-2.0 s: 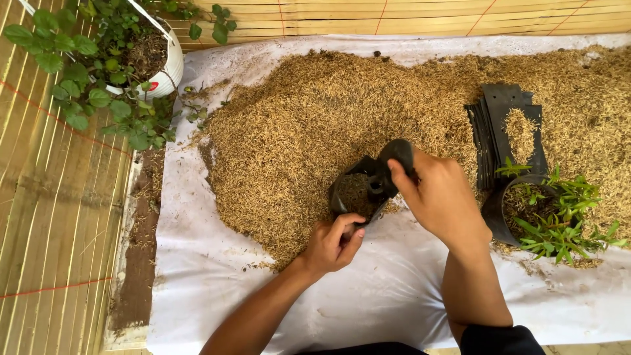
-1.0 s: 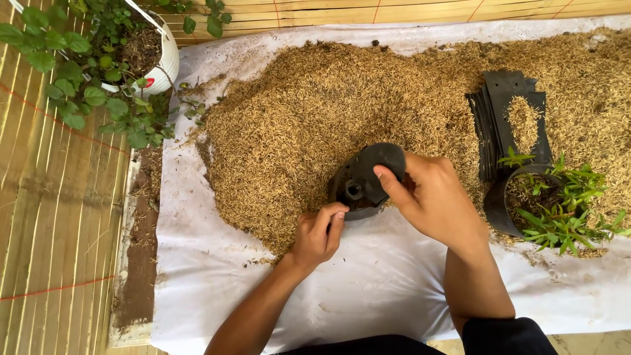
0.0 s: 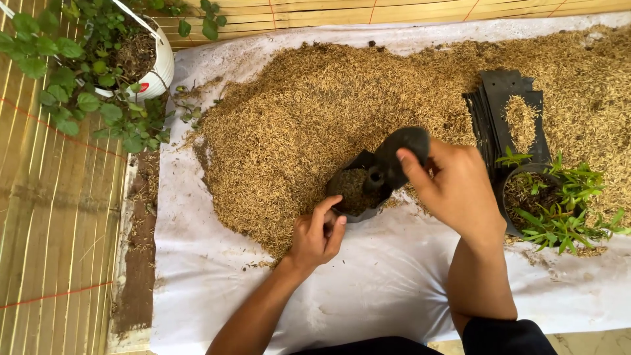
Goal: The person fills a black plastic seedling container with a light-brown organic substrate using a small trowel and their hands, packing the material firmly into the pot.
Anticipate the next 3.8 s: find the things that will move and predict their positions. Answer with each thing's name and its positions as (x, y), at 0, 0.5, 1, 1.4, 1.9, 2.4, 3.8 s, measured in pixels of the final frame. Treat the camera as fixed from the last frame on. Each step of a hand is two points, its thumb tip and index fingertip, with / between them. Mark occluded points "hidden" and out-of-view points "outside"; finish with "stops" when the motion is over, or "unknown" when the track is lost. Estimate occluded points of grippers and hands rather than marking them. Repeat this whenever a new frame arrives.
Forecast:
small black trowel: (396, 160) (388, 148) (385, 151) (369, 161) (374, 155) (355, 161) (373, 156)
left hand: (342, 217)/(343, 199) (353, 228)/(351, 204) (337, 228)/(339, 216) (393, 287)/(396, 282) (294, 207)/(295, 192) (345, 218)/(345, 196) (297, 201)/(317, 199)
right hand: (399, 154)/(414, 176) (390, 141)/(405, 164) (388, 144)/(404, 171) (374, 157)/(370, 157) (374, 154)/(391, 177) (358, 157)/(374, 181) (374, 155)/(393, 178)

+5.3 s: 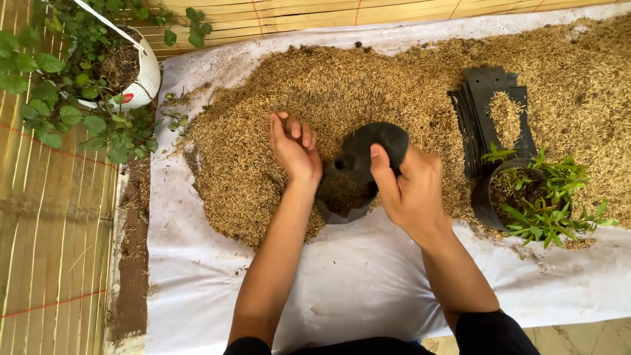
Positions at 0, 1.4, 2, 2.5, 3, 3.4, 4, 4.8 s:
small black trowel: (367, 152) (355, 160) (353, 162) (336, 168) (343, 159) (445, 130) (420, 221) (408, 171)
black plastic seedling bag: (345, 193) (345, 196) (340, 196) (339, 199) (331, 197) (344, 190) stops
left hand: (273, 117)/(284, 117) (337, 196)/(338, 201) (317, 206)/(329, 208) (325, 209)/(332, 208) (326, 210)/(331, 211) (329, 213)/(332, 208) (361, 217)/(356, 216) (339, 221)/(346, 205)
right hand: (378, 145)/(382, 179) (358, 157)/(378, 182) (355, 162)/(376, 184) (334, 163)/(359, 189) (333, 178)/(343, 178) (427, 148)/(419, 141) (444, 251)/(443, 225) (427, 198)/(431, 171)

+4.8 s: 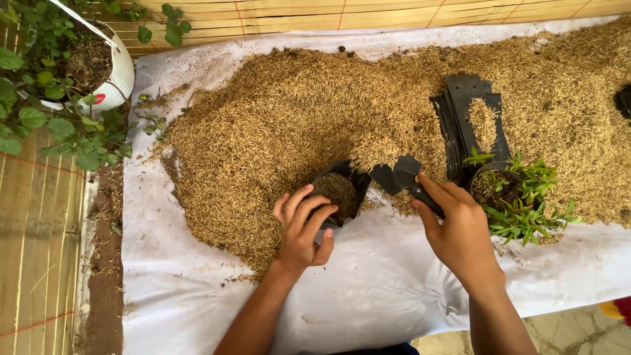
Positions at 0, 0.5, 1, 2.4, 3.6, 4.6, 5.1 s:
small black trowel: (398, 176) (425, 190) (404, 205) (433, 112) (341, 166) (347, 168) (342, 166)
left hand: (331, 226)/(337, 210) (322, 213)/(325, 210) (318, 208)/(322, 207) (322, 213)/(327, 209) (313, 213)/(320, 213) stops
right hand: (417, 202)/(420, 175) (444, 223)/(446, 197) (426, 229)/(422, 215) (397, 162)/(395, 146) (347, 169)/(343, 170) (342, 171)/(363, 186) (337, 167)/(355, 183)

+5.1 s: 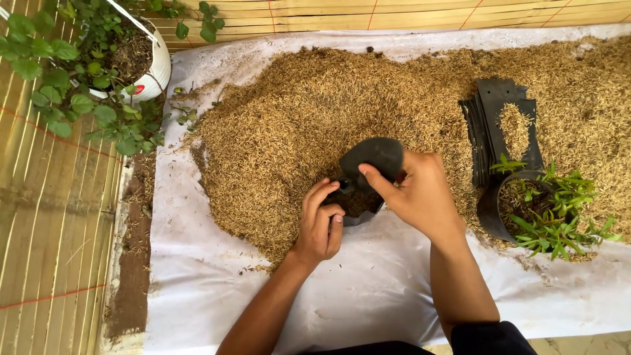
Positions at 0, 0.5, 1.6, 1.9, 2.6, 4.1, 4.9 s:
small black trowel: (367, 166) (382, 155) (361, 155) (368, 159) (391, 169) (395, 185) (401, 178)
left hand: (336, 214)/(342, 213) (342, 215)/(347, 206) (347, 221)/(344, 193) (352, 220)/(347, 195) (277, 122)/(284, 118) (346, 207)/(349, 201) (354, 218)/(356, 207)
right hand: (362, 167)/(379, 184) (377, 155)/(396, 173) (353, 154)/(364, 173) (361, 167)/(367, 171) (381, 172)/(381, 177) (388, 190)/(390, 191) (398, 178)/(396, 181)

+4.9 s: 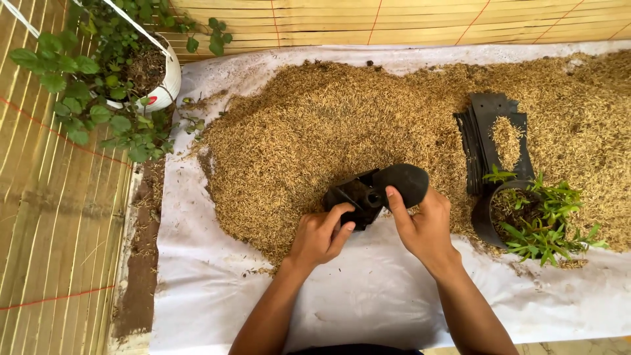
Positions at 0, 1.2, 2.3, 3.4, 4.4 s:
small black trowel: (394, 186) (396, 183) (381, 182) (387, 177) (397, 191)
left hand: (351, 223)/(353, 213) (328, 210)/(334, 209) (328, 209)/(335, 207) (325, 211)/(332, 209) (339, 230)/(342, 213)
right hand: (392, 186)/(389, 189) (391, 184)/(391, 184) (376, 187)/(376, 198) (380, 181)/(385, 199) (392, 196)/(399, 212)

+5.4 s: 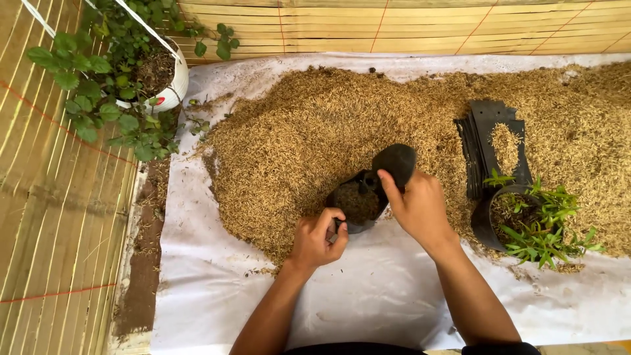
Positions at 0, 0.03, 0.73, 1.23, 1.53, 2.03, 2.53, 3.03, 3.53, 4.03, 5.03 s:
small black trowel: (388, 168) (386, 169) (455, 170) (419, 230) (398, 197) (414, 186) (428, 191) (393, 195) (408, 191) (381, 161) (385, 182)
left hand: (343, 224)/(344, 221) (344, 224)/(344, 220) (346, 220)/(344, 213) (348, 219)/(344, 211) (360, 233)/(360, 224) (357, 225)/(361, 220) (354, 225)/(357, 223) (355, 228)/(360, 225) (354, 227)/(359, 224) (354, 228)/(358, 226) (338, 218)/(343, 216)
right hand: (378, 174)/(391, 194) (381, 175)/(394, 196) (413, 189)/(420, 170) (430, 257)/(427, 230) (399, 214)/(395, 200) (432, 211)/(425, 190) (443, 217)/(438, 199) (393, 206)/(390, 200) (432, 214)/(423, 199) (352, 196)/(351, 165) (393, 174)/(402, 197)

